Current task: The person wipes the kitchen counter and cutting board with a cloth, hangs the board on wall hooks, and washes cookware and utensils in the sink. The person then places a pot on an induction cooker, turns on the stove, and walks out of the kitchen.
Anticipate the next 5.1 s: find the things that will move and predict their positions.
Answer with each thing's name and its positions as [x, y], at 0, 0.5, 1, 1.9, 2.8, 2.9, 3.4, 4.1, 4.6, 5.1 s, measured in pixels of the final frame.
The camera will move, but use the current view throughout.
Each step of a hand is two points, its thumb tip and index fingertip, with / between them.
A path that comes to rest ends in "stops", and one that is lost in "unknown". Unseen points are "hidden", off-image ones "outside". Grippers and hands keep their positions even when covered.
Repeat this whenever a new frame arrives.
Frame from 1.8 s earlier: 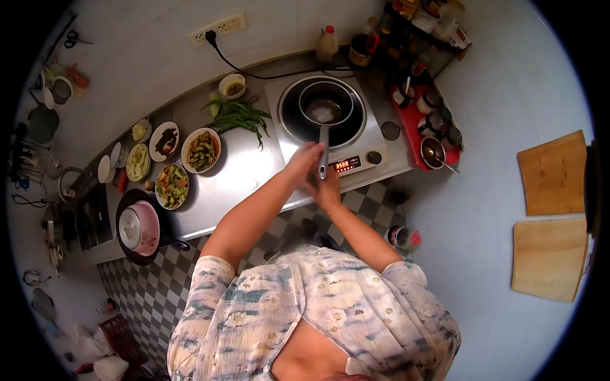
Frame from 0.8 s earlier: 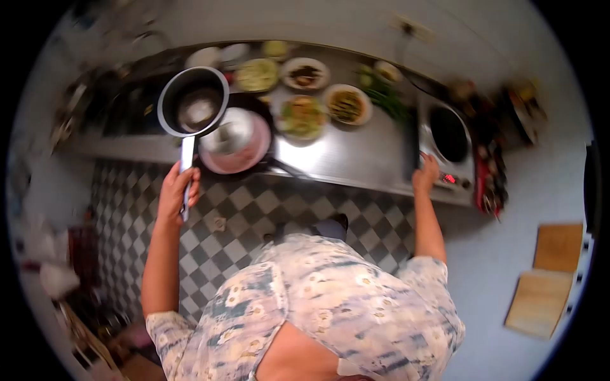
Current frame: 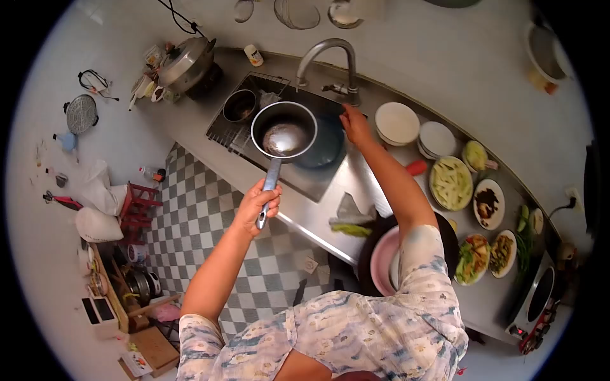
small steel saucepan with long handle: [284, 132] [288, 88] [291, 97] [278, 115] [277, 115] [279, 116] [292, 122] [297, 128] stops
left hand: [277, 194]/[278, 182] [277, 146]/[280, 139] [276, 156]/[284, 144] [256, 161]/[265, 153] [259, 159]/[265, 152] [261, 160]/[267, 153] [271, 165]/[277, 158] [277, 169]/[283, 163] stops
right hand: [343, 116]/[343, 105] [317, 88]/[317, 85] [322, 91]/[322, 81] [339, 215]/[342, 213] [343, 224]/[348, 219] stops

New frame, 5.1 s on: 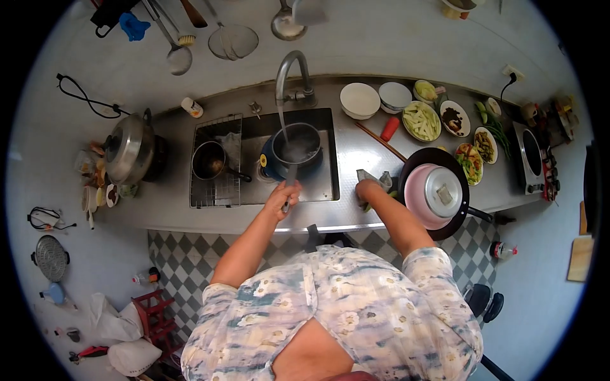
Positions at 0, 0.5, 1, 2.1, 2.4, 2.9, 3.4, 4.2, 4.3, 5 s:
small steel saucepan with long handle: [295, 146] [294, 145] [291, 144] [283, 141] [286, 139] [287, 139] [288, 137] [287, 137] [286, 136] [431, 156]
left hand: [297, 190]/[297, 184] [296, 188]/[296, 183] [293, 188]/[292, 182] [289, 187]/[288, 182] [292, 186]/[291, 180] [295, 185]/[293, 180] [295, 184]/[294, 179] [295, 185]/[293, 179] [294, 188]/[292, 180] [408, 226]/[410, 212]
right hand: [364, 202]/[363, 195] [364, 204]/[363, 196] [360, 184]/[364, 182] [285, 111]/[278, 103] [283, 109]/[274, 101] [284, 105]/[279, 102] [284, 106]/[278, 102] [297, 99]/[287, 93] [309, 99]/[301, 91] [423, 298]/[422, 298]

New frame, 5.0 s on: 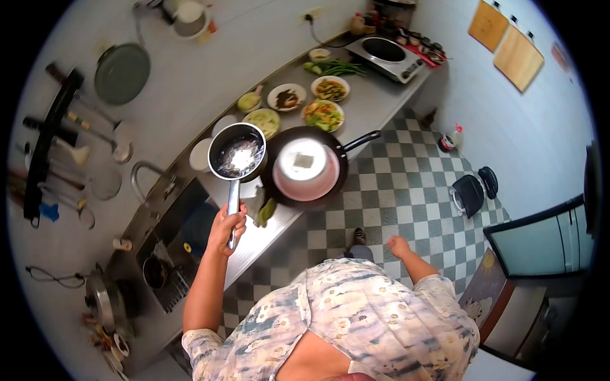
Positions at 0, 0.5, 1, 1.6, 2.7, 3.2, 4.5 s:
small steel saucepan with long handle: [236, 153] [388, 71] [397, 49] [391, 43] stops
left hand: [243, 215]/[242, 204] [399, 100]/[399, 99] [408, 64]/[407, 63] [405, 55]/[404, 54] [414, 68]/[408, 64] [412, 73]/[411, 68] [439, 142]/[431, 139]
right hand: [389, 243]/[389, 243] [448, 235]/[447, 238] [463, 194]/[461, 196] [463, 152]/[461, 153] [458, 124]/[457, 125] [454, 100]/[451, 101] [393, 33]/[392, 32]

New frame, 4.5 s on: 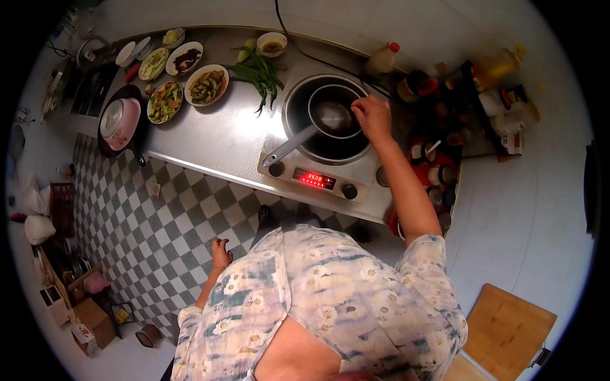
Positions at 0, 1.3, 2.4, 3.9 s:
left hand: [228, 251]/[227, 240] [251, 201]/[250, 193] [212, 313]/[210, 310] [209, 360]/[209, 360]
right hand: [354, 110]/[355, 108] [386, 181]/[389, 181] [187, 159]/[188, 159] [139, 308]/[138, 307]

